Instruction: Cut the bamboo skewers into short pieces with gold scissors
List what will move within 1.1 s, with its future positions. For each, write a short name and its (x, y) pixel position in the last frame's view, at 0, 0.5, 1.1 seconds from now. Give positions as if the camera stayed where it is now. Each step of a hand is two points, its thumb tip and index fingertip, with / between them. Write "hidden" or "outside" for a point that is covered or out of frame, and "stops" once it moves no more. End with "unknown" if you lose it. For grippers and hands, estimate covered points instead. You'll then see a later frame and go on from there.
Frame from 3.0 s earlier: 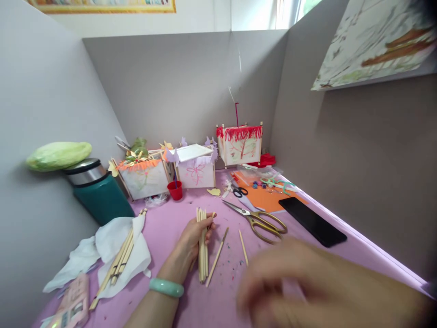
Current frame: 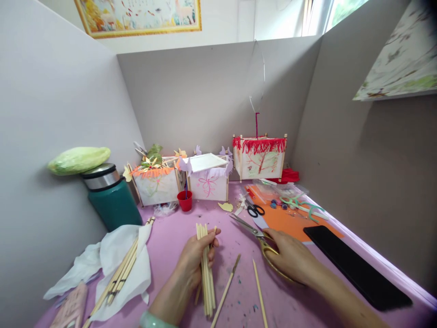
gold-handled scissors: (264, 240) (264, 244) (273, 248)
bundle of bamboo skewers: (206, 269) (210, 270) (216, 277)
left hand: (217, 232)/(219, 232) (222, 236)/(224, 231) (237, 246)/(238, 247)
right hand: (268, 247)/(262, 237) (271, 250)/(270, 252) (237, 238)/(236, 245)

